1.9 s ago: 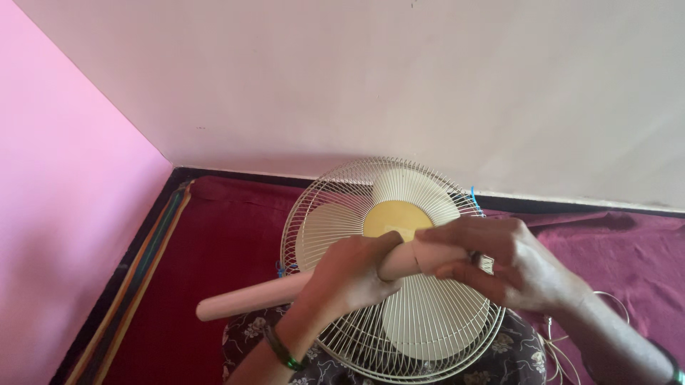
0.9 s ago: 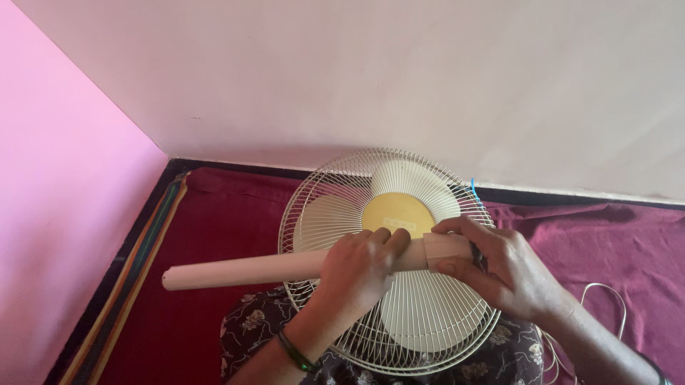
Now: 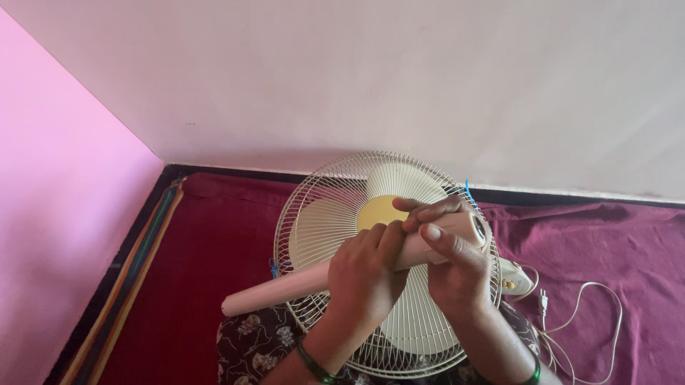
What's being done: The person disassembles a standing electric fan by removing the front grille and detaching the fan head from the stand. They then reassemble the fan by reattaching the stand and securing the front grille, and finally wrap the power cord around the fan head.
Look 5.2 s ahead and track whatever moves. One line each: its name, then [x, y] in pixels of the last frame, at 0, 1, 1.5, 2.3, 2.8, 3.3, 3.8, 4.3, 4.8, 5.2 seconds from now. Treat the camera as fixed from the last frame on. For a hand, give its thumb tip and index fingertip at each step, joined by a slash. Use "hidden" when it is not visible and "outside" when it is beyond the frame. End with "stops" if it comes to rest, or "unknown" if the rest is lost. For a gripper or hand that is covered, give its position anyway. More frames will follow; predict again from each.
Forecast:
white fan stand pole: [359, 267] [390, 223] [365, 176] [185, 182] [199, 181] [191, 171] [210, 188] [239, 197] [235, 194] [219, 190]
left hand: [405, 258]/[401, 235] [452, 216]/[421, 177] [441, 144]/[378, 92] [135, 131]/[116, 135] [173, 160]/[122, 139] [190, 172]/[177, 169] [199, 177]/[201, 179] [227, 188]/[222, 194] [232, 185]/[218, 189] [212, 172]/[208, 173]
right hand: [431, 233]/[427, 216] [412, 284]/[401, 215] [324, 260]/[304, 229] [197, 228]/[206, 201] [188, 204]/[197, 185] [207, 197]/[207, 185] [197, 200]/[194, 190] [202, 206]/[201, 199] [212, 197]/[213, 189] [226, 193]/[225, 181]

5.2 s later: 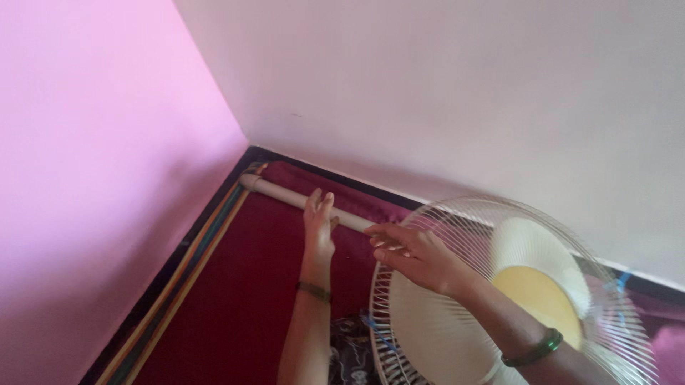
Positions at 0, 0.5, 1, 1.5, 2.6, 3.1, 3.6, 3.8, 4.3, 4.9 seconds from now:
white fan stand pole: [319, 209] [350, 229] stops
left hand: [330, 196]/[318, 192] [478, 344]/[458, 300] outside/[560, 353] outside/[550, 347] outside/[558, 370] outside outside outside outside [375, 378]/[363, 314]
right hand: [378, 252]/[369, 230] outside/[672, 351] outside/[682, 375] outside outside outside outside outside outside outside

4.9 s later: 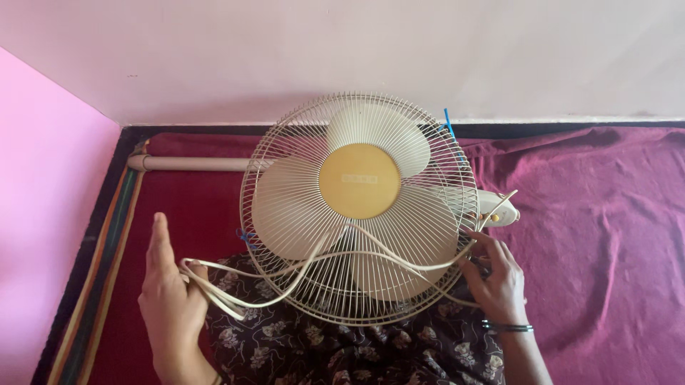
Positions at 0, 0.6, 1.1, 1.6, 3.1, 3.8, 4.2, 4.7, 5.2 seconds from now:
white power cord with plug: [332, 255] [405, 246] [449, 229] [410, 234] [407, 238] [390, 248] [370, 255] [369, 261] [383, 245]
left hand: [195, 263]/[155, 218] [392, 278]/[382, 238] [422, 242]/[425, 223] [371, 203]/[369, 196] [378, 208]/[376, 212] [369, 223]/[374, 217] [357, 222]/[362, 217] [370, 235]/[375, 227] [359, 242]/[368, 236]
right hand: [462, 259]/[471, 232] [481, 229]/[481, 223] [481, 218]/[483, 205] [468, 218]/[472, 203] [462, 204]/[455, 193] [484, 183]/[476, 178] [488, 175]/[487, 169] [426, 207]/[420, 201] [444, 238]/[427, 232]

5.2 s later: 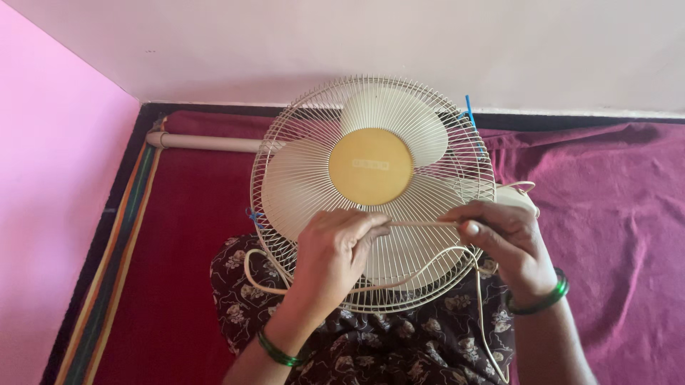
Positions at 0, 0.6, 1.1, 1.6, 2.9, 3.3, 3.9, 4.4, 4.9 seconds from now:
white power cord with plug: [407, 225] [406, 252] [404, 252] [406, 242] [387, 225] [440, 182] [391, 209] [457, 189] [458, 164]
left hand: [376, 223]/[386, 217] [408, 262]/[397, 244] [395, 261]/[395, 250] [396, 248]/[391, 230] [368, 231]/[369, 231] [312, 237]/[322, 238] [370, 225]/[382, 221] [334, 246]/[347, 261] [372, 231]/[383, 235]
right hand: [466, 225]/[449, 218] [429, 251]/[419, 246] [424, 250]/[412, 242] [431, 237]/[420, 230] [418, 222]/[412, 215] [612, 142]/[611, 127] [399, 200]/[404, 197] [615, 112]/[620, 78] [383, 225]/[378, 208]

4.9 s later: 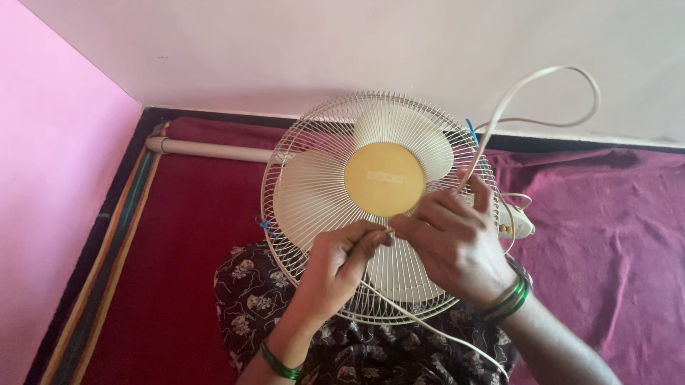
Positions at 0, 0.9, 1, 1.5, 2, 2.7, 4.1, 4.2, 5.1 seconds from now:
white power cord with plug: [466, 176] [436, 217] [414, 218] [419, 178] [397, 187] [408, 185] [409, 208] [410, 208] [426, 216]
left hand: [382, 238]/[391, 243] [350, 241]/[361, 254] [361, 240]/[371, 254] [339, 239]/[353, 250] [328, 199]/[336, 198] [366, 234]/[328, 214] [311, 226]/[307, 226] [316, 225]/[308, 227] [310, 229]/[320, 217]
right hand: [394, 232]/[389, 216] [495, 193]/[511, 135] [417, 234]/[412, 180] [482, 151]/[476, 149] [382, 240]/[374, 207] [405, 236]/[397, 225] [352, 234]/[346, 231] [352, 233]/[347, 228] [367, 225]/[363, 216]

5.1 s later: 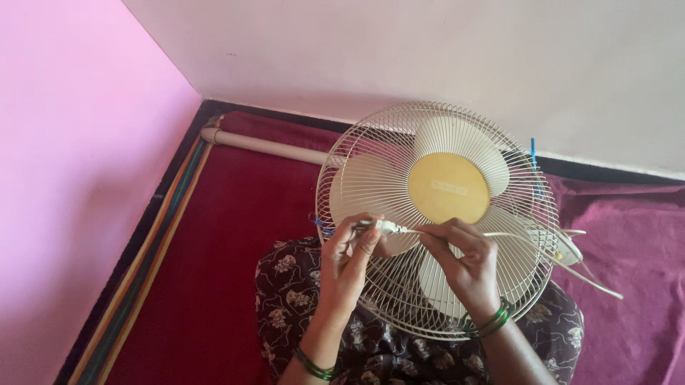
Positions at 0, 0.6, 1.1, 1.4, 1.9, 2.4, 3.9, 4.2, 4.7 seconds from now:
white power cord with plug: [492, 234] [512, 240] [514, 242] [511, 248] [442, 216] [448, 217] [315, 68] [362, 79] [436, 131]
left hand: [375, 233]/[384, 222] [398, 252]/[394, 227] [402, 246]/[396, 233] [410, 251]/[407, 233] [324, 220]/[328, 219] [344, 220]/[338, 202] [287, 189]/[311, 193] [470, 158]/[478, 112] [432, 105]/[439, 134]
right hand: [425, 236]/[421, 227] [434, 233]/[438, 223] [431, 232]/[435, 222] [419, 243]/[421, 233] [499, 229]/[499, 223] [479, 228]/[479, 226] outside outside/[683, 82] [501, 30]/[482, 16]

